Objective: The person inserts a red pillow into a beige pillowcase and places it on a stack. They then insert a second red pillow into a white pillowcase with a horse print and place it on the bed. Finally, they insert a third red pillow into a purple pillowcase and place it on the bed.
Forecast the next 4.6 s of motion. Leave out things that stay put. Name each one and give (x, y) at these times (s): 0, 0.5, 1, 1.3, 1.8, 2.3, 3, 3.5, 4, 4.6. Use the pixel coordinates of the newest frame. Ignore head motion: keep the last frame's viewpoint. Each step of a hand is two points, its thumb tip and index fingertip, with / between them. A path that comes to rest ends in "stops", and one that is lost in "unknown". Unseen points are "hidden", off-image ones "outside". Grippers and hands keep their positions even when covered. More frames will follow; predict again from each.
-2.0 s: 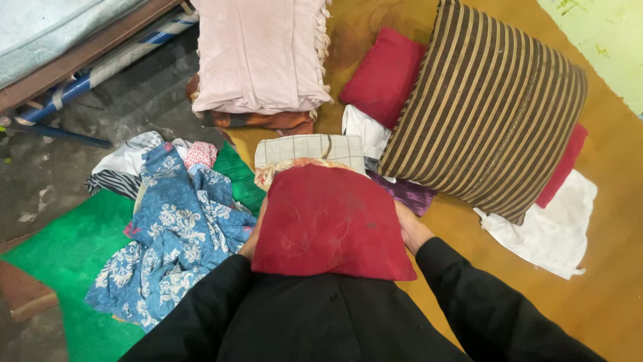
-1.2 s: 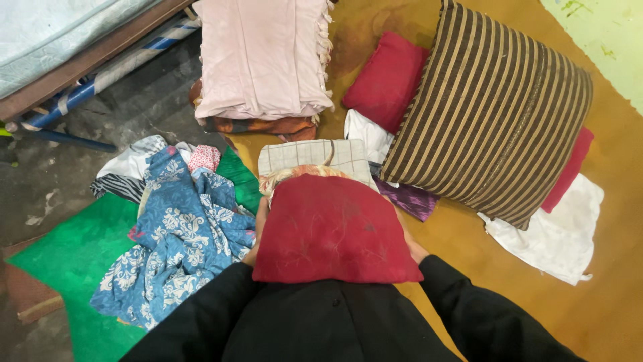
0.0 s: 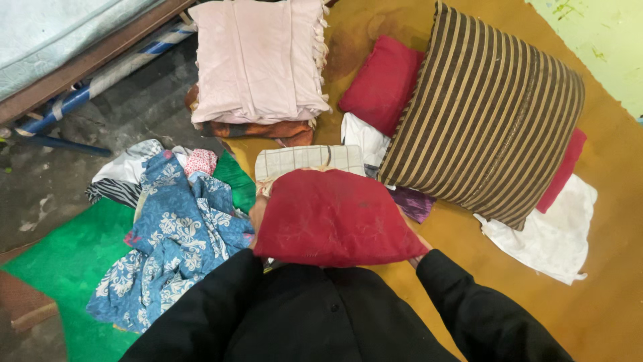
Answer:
red pillow: (335, 218) (336, 230) (332, 227) (330, 222) (328, 229) (329, 242) (331, 226) (349, 140) (342, 134) (348, 113)
beige cow-print pillowcase: (309, 160) (314, 159) (313, 156) (316, 153) (319, 164) (316, 180) (306, 186) (331, 185) (339, 187) (338, 174)
left hand: (293, 204)/(288, 203) (282, 199)/(278, 178) (253, 183)/(261, 172) (262, 176)/(273, 166) (282, 182)/(277, 173) (277, 212)/(267, 205) (269, 202)/(278, 206) (272, 138)/(272, 140) (267, 135)/(266, 126) (280, 138)/(281, 124)
right hand: (376, 206)/(364, 205) (390, 202)/(384, 194) (378, 181)/(377, 174) (387, 170)/(374, 176) (375, 194)/(371, 185) (378, 220)/(373, 208) (383, 237)/(380, 225) (404, 149)/(402, 134) (410, 127)/(407, 115) (396, 127)/(396, 117)

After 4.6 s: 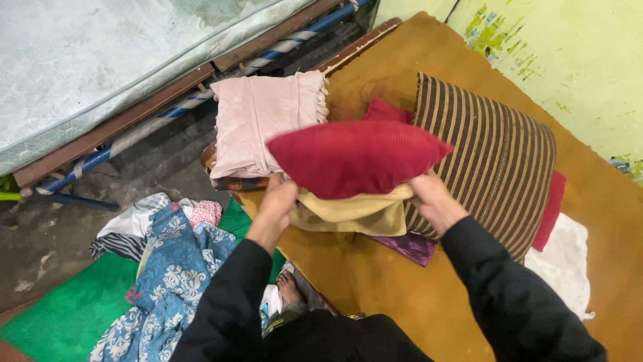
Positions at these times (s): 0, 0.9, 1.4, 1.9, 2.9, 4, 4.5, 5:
red pillow: (357, 158) (367, 189) (342, 246) (346, 238) (370, 228) (366, 210) (354, 218) (349, 231)
beige cow-print pillowcase: (351, 212) (349, 234) (334, 200) (338, 194) (366, 193) (341, 247) (343, 260) (353, 266)
left hand: (297, 182)/(296, 170) (288, 195)/(300, 188) (301, 195)/(309, 203) (294, 194)/(301, 195) (291, 212)/(299, 212) (287, 211)/(295, 214) (311, 239)/(299, 229) (314, 262)/(316, 250)
right hand: (400, 169)/(398, 160) (421, 184)/(415, 179) (386, 229)/(378, 226) (396, 216)/(385, 223) (428, 225)/(426, 218) (432, 215)/(423, 211) (398, 226)/(396, 219) (404, 245)/(403, 236)

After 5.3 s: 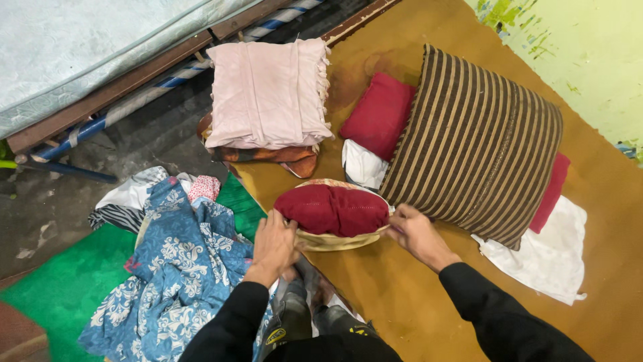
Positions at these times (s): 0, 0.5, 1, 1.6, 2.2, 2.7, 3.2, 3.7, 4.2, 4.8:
red pillow: (333, 209) (342, 220) (335, 204) (343, 200) (339, 175) (323, 137) (324, 193) (319, 230) (358, 234) (341, 230)
beige cow-print pillowcase: (334, 240) (339, 252) (345, 245) (341, 241) (337, 223) (324, 188) (317, 224) (309, 213) (309, 212) (328, 227)
left hand: (300, 246)/(293, 229) (296, 240)/(297, 237) (317, 257)/(313, 228) (313, 233)/(309, 226) (289, 207)/(287, 196) (230, 183)/(245, 155) (264, 203)/(263, 200) (276, 220)/(274, 215) (285, 220)/(283, 213) (265, 202)/(262, 200)
right hand: (384, 235)/(389, 225) (391, 243)/(395, 233) (385, 219)/(385, 215) (395, 221)/(393, 214) (410, 196)/(398, 182) (411, 160)/(403, 143) (395, 205)/(382, 199) (317, 266)/(316, 223) (312, 240)/(303, 218) (387, 245)/(403, 219)

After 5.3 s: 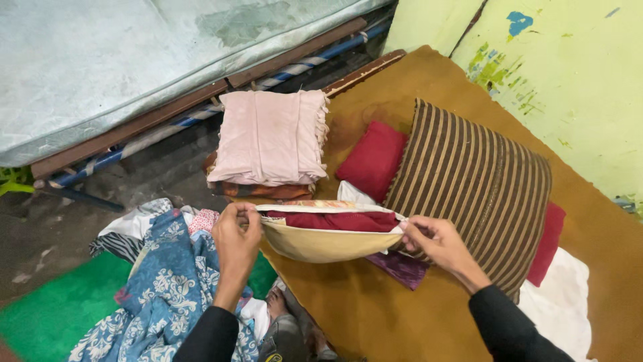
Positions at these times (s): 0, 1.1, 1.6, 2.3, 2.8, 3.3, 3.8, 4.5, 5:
red pillow: (334, 221) (309, 207) (320, 202) (296, 213) (299, 208) (298, 206) (301, 218) (303, 223) (305, 225)
beige cow-print pillowcase: (328, 237) (306, 226) (325, 220) (308, 227) (313, 225) (310, 222) (310, 233) (314, 238) (315, 238)
left hand: (253, 206)/(251, 207) (376, 231)/(371, 205) (386, 223)/(387, 206) (389, 213)/(387, 207) (376, 223)/(380, 217) (384, 220)/(379, 216) (377, 230)/(375, 230) (375, 241)/(372, 240) (377, 245)/(375, 242)
right hand: (406, 223)/(400, 234) (384, 206)/(394, 218) (413, 230)/(417, 215) (387, 218)/(388, 210) (383, 229)/(384, 220) (387, 230)/(390, 203) (384, 238)/(385, 228) (386, 249)/(387, 239) (390, 248)/(391, 239)

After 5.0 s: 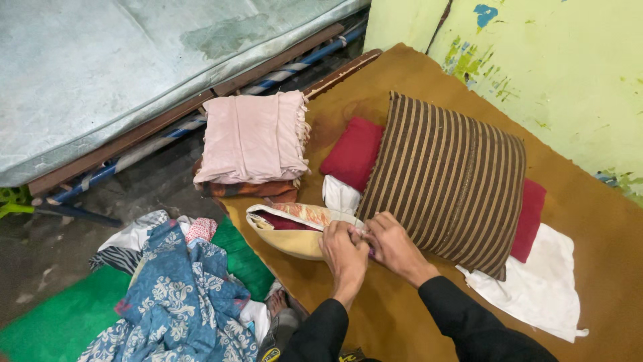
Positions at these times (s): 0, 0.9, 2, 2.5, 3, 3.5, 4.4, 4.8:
beige cow-print pillowcase: (297, 235) (327, 231) (314, 235) (269, 104) (235, 100) (251, 110) (256, 145) (243, 152)
left hand: (356, 235)/(353, 233) (292, 220)/(285, 216) (262, 225)/(267, 218) (194, 108)/(201, 80) (219, 160)/(224, 149) (249, 114)/(251, 95) (261, 140)/(255, 123) (335, 164)/(329, 161)
right hand: (367, 238)/(367, 229) (383, 226)/(384, 219) (348, 231)/(336, 211) (312, 91)/(284, 63) (295, 160)/(281, 150) (293, 134)/(293, 124) (308, 164)/(309, 164) (368, 204)/(368, 209)

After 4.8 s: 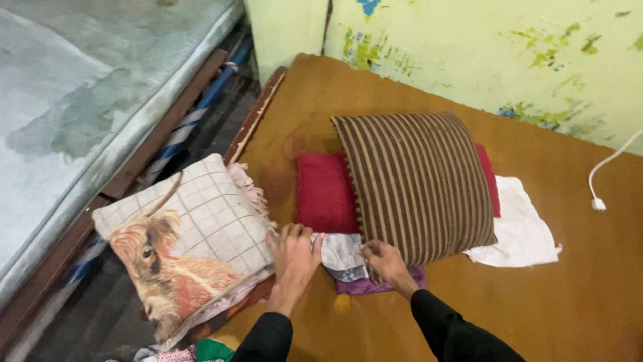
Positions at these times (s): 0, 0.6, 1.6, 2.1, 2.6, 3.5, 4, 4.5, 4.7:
large brown striped pillow: (419, 187) (409, 184) (431, 196) (536, 272) outside (572, 321) stops
white pillowcase with gray print: (344, 255) (344, 255) (344, 255) (344, 255) (344, 255) (344, 255) (384, 240) (411, 301) (404, 317)
left hand: (321, 236)/(310, 232) (416, 213)/(363, 187) (418, 196)/(367, 174) (527, 254)/(469, 223) (553, 318)/(542, 310) (375, 265)/(376, 239) (373, 258)/(380, 250) (410, 263)/(405, 259) (402, 248)/(396, 250)
right hand: (364, 248)/(364, 250) (450, 222)/(475, 213) (508, 200)/(513, 207) outside outside (402, 262)/(402, 238) (425, 263)/(426, 246) (406, 311)/(401, 296) (418, 302)/(410, 294)

